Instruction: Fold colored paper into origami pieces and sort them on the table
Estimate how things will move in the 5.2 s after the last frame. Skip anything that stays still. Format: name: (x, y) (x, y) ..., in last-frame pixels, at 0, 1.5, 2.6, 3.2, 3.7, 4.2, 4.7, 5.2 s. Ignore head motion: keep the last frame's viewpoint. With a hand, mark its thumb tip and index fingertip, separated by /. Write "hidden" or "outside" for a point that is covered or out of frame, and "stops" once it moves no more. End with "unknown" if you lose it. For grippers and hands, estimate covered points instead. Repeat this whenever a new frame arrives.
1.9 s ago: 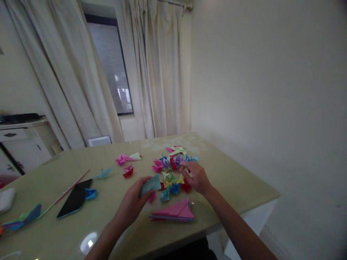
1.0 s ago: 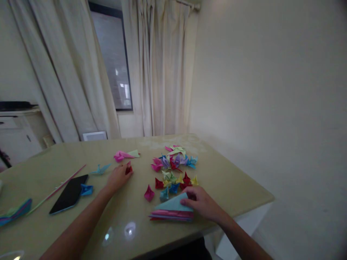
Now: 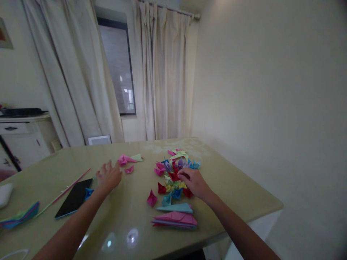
red origami flower: (174, 176) (170, 186) stops
small pink origami flower: (130, 170) (131, 169) (176, 179) hidden hidden (179, 182) stops
blue origami flower: (89, 193) (89, 193) hidden (164, 182) (160, 197) stops
magenta paper pinwheel: (123, 161) (123, 161) (123, 161) (123, 161) (124, 157) (118, 161) (163, 138) (176, 139)
left hand: (121, 170)/(120, 163) (131, 171)/(135, 168) (103, 191)/(107, 191) (154, 168)/(153, 164) (124, 160)/(128, 159) (119, 162)/(119, 160) (166, 137)/(167, 137) (150, 151)/(152, 148)
right hand: (177, 176)/(176, 178) (177, 162)/(177, 160) (176, 181)/(175, 175) (166, 180)/(167, 177) (171, 177)/(170, 174) (161, 151)/(159, 147) (161, 147)/(161, 138) (175, 143)/(174, 143)

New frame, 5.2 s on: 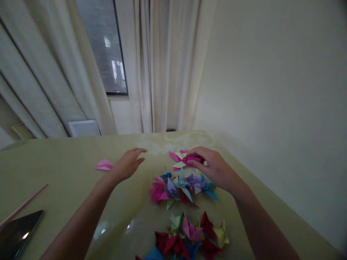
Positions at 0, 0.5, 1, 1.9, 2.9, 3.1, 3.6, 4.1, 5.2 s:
pink paper airplane: (105, 165) (101, 180) (103, 197) hidden hidden outside outside outside outside
light green paper airplane: (122, 166) (120, 166) (123, 169) (136, 220) outside (106, 259) outside outside outside
left hand: (144, 160)/(147, 154) (108, 173)/(111, 170) (118, 180)/(117, 173) outside/(126, 238) outside/(87, 251) outside/(129, 251) outside outside outside/(88, 225)
right hand: (188, 160)/(184, 158) (192, 163)/(191, 162) (187, 166)/(186, 164) outside/(133, 241) outside outside outside outside outside

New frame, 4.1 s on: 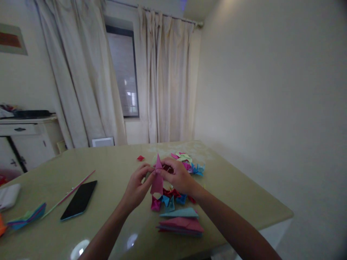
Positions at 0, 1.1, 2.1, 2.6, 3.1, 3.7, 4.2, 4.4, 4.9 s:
pink paper airplane: (158, 179) (188, 213) (183, 221) stops
light green paper airplane: (157, 195) (139, 179) (179, 211) (183, 210) stops
small red origami piece: (140, 158) (140, 158) (140, 158) (142, 159) (151, 153) (151, 151) (145, 157) (143, 164) (158, 190)
left hand: (157, 172)/(157, 177) (138, 179)/(133, 168) (148, 176)/(148, 173) (141, 163)/(140, 158) (139, 162)/(139, 160) (154, 155)/(155, 153) (147, 157)/(148, 157) (147, 162)/(147, 162) (157, 180)/(160, 186)
right hand: (156, 170)/(154, 170) (190, 205)/(187, 207) (185, 202)/(188, 206) unknown

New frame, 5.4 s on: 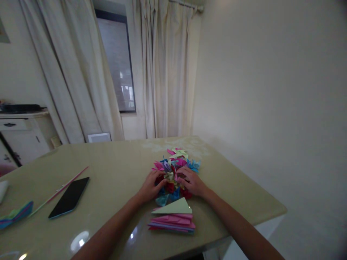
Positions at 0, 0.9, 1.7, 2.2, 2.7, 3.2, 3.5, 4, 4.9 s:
left hand: (166, 181)/(166, 175) (166, 200)/(168, 181) (166, 203)/(167, 180) (166, 203)/(167, 180) (166, 198)/(168, 180) (166, 201)/(167, 180) stops
right hand: (178, 181)/(175, 175) (179, 193)/(174, 176) (179, 190)/(174, 176) (178, 190)/(175, 177) (177, 186)/(175, 176) (177, 192)/(175, 176) (176, 194)/(174, 176) (177, 200)/(173, 174) (177, 200)/(172, 175)

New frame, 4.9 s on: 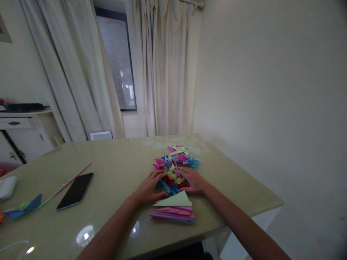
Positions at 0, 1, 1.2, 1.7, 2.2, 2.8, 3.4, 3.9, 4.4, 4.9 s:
light blue paper airplane: hidden hidden hidden hidden (180, 192) (179, 189) (179, 189) (179, 190) (173, 170) (161, 164)
pink paper airplane: (177, 209) (177, 209) (174, 200) (170, 184) (166, 172) (165, 167) hidden hidden hidden hidden
light green paper airplane: (177, 200) (177, 200) hidden hidden hidden hidden hidden hidden (151, 156) (151, 167)
light green paper pinwheel: (180, 150) (180, 150) (180, 150) (177, 150) (161, 150) (159, 153) (135, 155) (132, 153) stops
pink paper airplane: hidden hidden hidden hidden (177, 174) (177, 174) (177, 174) (177, 174) (171, 171) (165, 154)
lavender paper airplane: hidden hidden hidden hidden (173, 181) (174, 178) (177, 179) (180, 172) (178, 172) (177, 172)
magenta origami flower: hidden hidden (152, 187) (152, 187) (150, 190) (149, 195) hidden hidden hidden hidden
left hand: (167, 195)/(168, 175) (173, 195)/(173, 173) (190, 210)/(197, 204) (186, 181)/(188, 174) (170, 170)/(169, 154) (159, 165)/(162, 160) (148, 196)/(151, 171) (170, 177)/(173, 164) (149, 146)/(147, 143) (136, 160)/(136, 155)
right hand: (178, 194)/(173, 170) (178, 185)/(177, 166) (182, 177)/(182, 162) (175, 147)/(176, 147) (170, 145)/(169, 146) (178, 165)/(177, 152) (155, 159)/(149, 151) (176, 172)/(173, 158) (171, 176)/(166, 171) (160, 161)/(160, 149)

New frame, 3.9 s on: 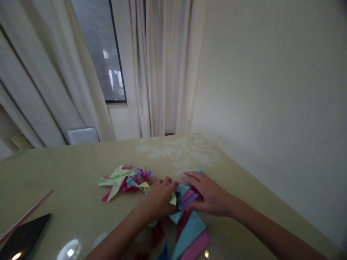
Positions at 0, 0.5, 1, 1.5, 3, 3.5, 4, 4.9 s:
light blue paper airplane: (190, 233) (177, 191) (161, 187) (166, 183) (168, 166) (168, 166) (132, 168) (110, 187)
light green paper airplane: hidden (146, 179) (146, 197) (152, 197) (151, 197) (151, 198) (148, 197) hidden
light green paper pinwheel: (116, 180) (115, 182) (114, 184) hidden (112, 208) hidden hidden hidden
red paper airplane: (183, 222) (183, 222) (183, 222) hidden (112, 191) (122, 189) (110, 209) outside
pink paper airplane: (196, 247) (184, 223) (177, 208) stops
yellow origami flower: (213, 205) (213, 205) (213, 205) (213, 205) (213, 205) (205, 197) hidden hidden
blue paper crane: (205, 181) (205, 181) (205, 181) (205, 181) (199, 175) hidden hidden (139, 177)
left hand: (175, 211)/(178, 186) (143, 165)/(140, 156) (123, 188)/(124, 174) (140, 186)/(140, 172) (114, 178)/(111, 184) (123, 203)/(128, 190) unknown
right hand: (186, 210)/(179, 181) (177, 210)/(170, 199) (161, 191)/(159, 166) (179, 194)/(172, 186) (192, 172)/(194, 162) (182, 183)/(184, 165) (134, 181)/(130, 173) (156, 167)/(157, 159)

